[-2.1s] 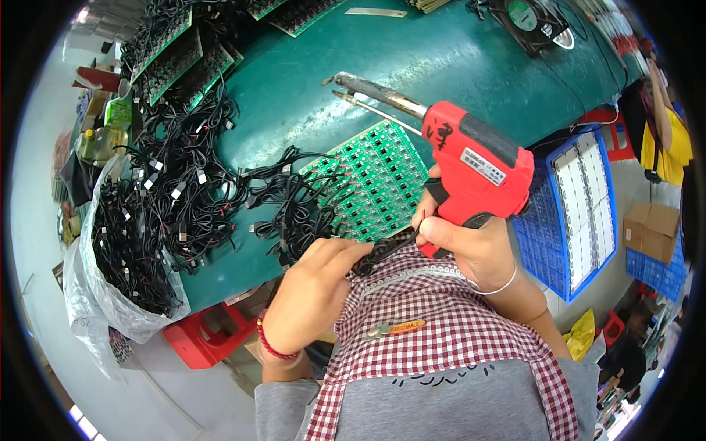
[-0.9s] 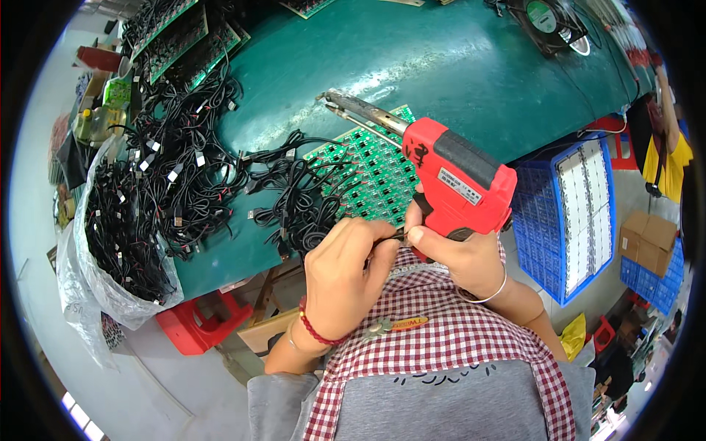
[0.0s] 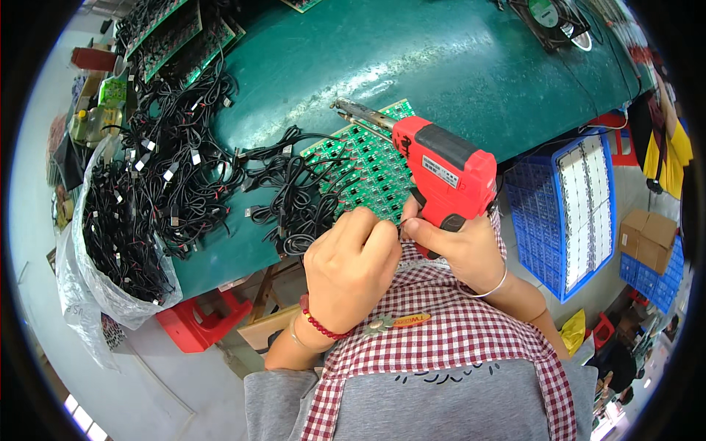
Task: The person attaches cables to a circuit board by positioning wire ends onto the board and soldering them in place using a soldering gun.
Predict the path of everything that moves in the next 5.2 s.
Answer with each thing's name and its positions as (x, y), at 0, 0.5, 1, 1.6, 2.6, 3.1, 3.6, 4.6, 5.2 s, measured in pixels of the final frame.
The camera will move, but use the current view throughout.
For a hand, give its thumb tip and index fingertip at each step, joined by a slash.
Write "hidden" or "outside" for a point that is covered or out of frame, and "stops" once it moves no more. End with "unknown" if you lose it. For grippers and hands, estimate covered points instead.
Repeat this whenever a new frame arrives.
red soldering gun: (439, 168) (433, 166) (501, 206) (480, 233) (487, 231) (481, 233) (486, 231) (499, 229) (624, 95)
black USB cable: (399, 228) (391, 222) (286, 240) (288, 241) (287, 241) (288, 242) (288, 242) (294, 236) (280, 236)
left hand: (379, 233)/(381, 235) (382, 225)/(381, 222) (352, 185)/(351, 182) (355, 186)/(354, 181) (354, 187)/(354, 180) (354, 187)/(354, 179) (352, 186)/(351, 180) (358, 185)/(358, 174) (350, 186)/(348, 184)
right hand: (408, 224)/(411, 212) (406, 226)/(406, 213) (483, 236)/(480, 220) (463, 269)/(465, 252) (469, 271)/(468, 250) (466, 271)/(466, 251) (468, 272)/(468, 253) (478, 262)/(481, 246) (609, 91)/(606, 97)

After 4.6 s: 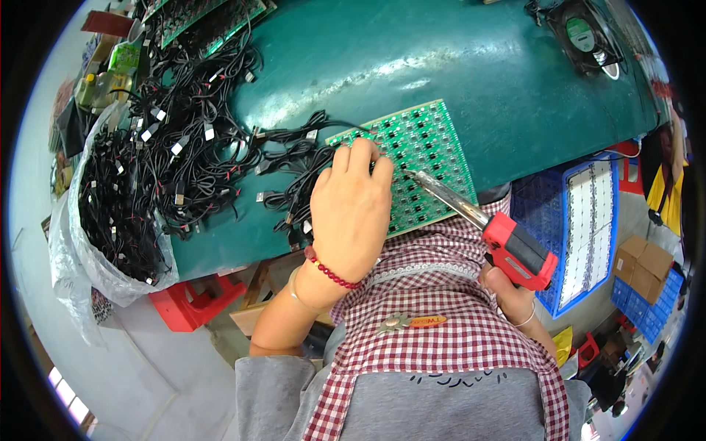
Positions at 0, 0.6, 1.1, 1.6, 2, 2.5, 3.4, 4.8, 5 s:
red soldering gun: (507, 243) (639, 126) (557, 235) (500, 242) (498, 244) (497, 246) (506, 245) stops
left hand: (374, 184)/(376, 174) (366, 185)/(365, 182) (368, 181)/(368, 174) (368, 190)/(372, 180) (373, 189)/(374, 181) (374, 188)/(375, 180) (373, 188)/(373, 180) stops
right hand: (484, 273)/(488, 257) (625, 120)/(621, 125) (540, 263)/(531, 229) (479, 275)/(480, 255) (481, 274)/(482, 254) (479, 274)/(481, 266) (482, 278)/(484, 259) (488, 275)/(487, 252) (489, 276)/(487, 252)

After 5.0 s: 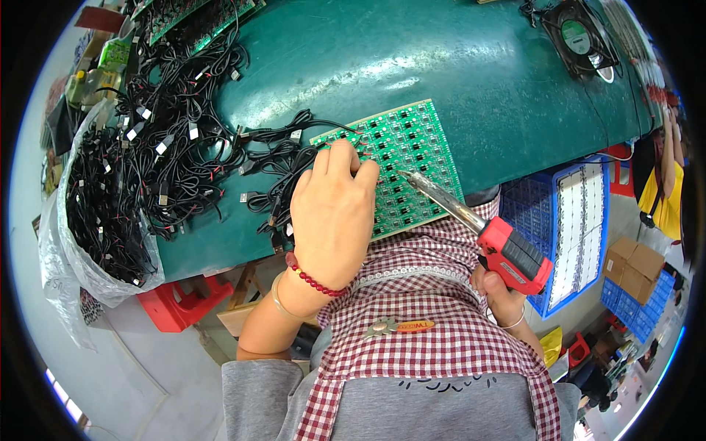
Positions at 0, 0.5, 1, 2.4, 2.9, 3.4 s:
red soldering gun: (504, 247) (492, 252) (488, 254) (561, 225) (500, 158) (496, 184)
black USB cable: (284, 235) (285, 234) (287, 235) (331, 233) stops
black USB cable: hidden hidden hidden (201, 34) (416, 226) (419, 244)
left hand: (363, 184)/(364, 182) (370, 184)/(366, 183) (368, 185)/(365, 183) (247, 21)/(239, 30) (400, 240)/(411, 252) (409, 256)/(401, 251)
right hand: (483, 278)/(481, 253) (474, 281)/(476, 259) (469, 282)/(469, 276) (544, 246)/(533, 217) (455, 216)/(466, 156) (451, 231)/(459, 204)

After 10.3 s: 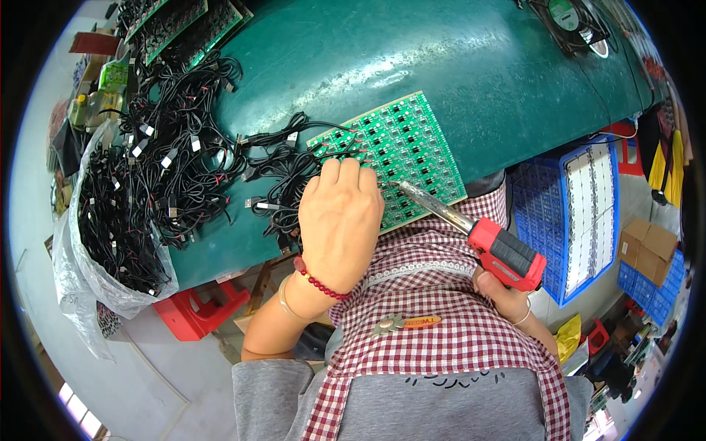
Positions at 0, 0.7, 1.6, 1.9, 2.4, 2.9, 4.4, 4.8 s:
red soldering gun: (495, 247) (498, 249) (624, 210) (642, 114) (534, 243) (507, 240) (504, 243) (498, 243)
left hand: (369, 192)/(365, 190) (370, 192)/(364, 191) (364, 208)/(366, 208) (371, 207)/(373, 209) (376, 191)/(373, 190) (364, 190)/(361, 190) (368, 196)/(366, 192) (369, 195)/(366, 190)
right hand: (474, 283)/(474, 269) (473, 287)/(474, 266) (603, 222)/(598, 191) (628, 112)/(623, 115) (517, 274)/(511, 256) (485, 278)/(485, 259) (481, 280)/(482, 264) (477, 282)/(478, 265)

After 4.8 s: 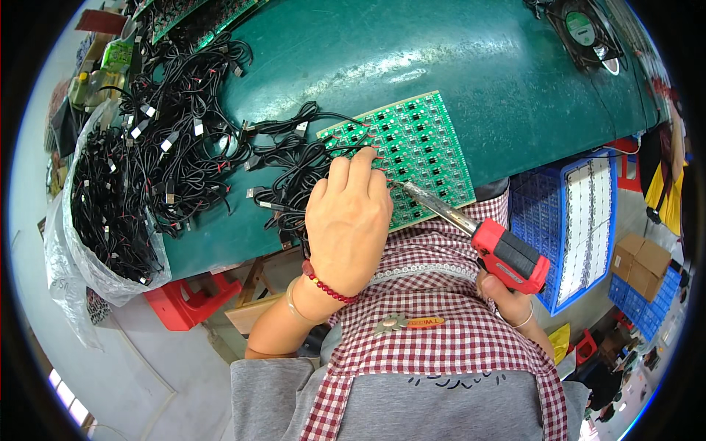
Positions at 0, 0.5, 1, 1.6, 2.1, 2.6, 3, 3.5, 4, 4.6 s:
red soldering gun: (500, 248) (502, 249) (504, 250) (510, 251) (507, 250) (502, 250) (551, 242) (655, 130) (625, 204) (530, 187)
black USB cable: (292, 219) (293, 219) (293, 220) (293, 220) (293, 220) (289, 222) (284, 221) (305, 228) (422, 231) (457, 230)
left hand: (376, 192)/(375, 186) (377, 192)/(376, 185) (377, 191)/(376, 182) (378, 192)/(376, 184) (377, 193)/(376, 182) (375, 198)/(375, 188) (375, 198)/(374, 192) (375, 219)/(376, 220) (439, 220)/(439, 221) (457, 231)/(455, 233)
right hand: (477, 286)/(478, 269) (478, 289)/(479, 272) (479, 288)/(480, 272) (488, 283)/(487, 273) (481, 287)/(483, 274) (478, 288)/(479, 274) (524, 272)/(519, 245) (643, 129)/(639, 128) (589, 203)/(604, 179) (471, 237)/(495, 183)

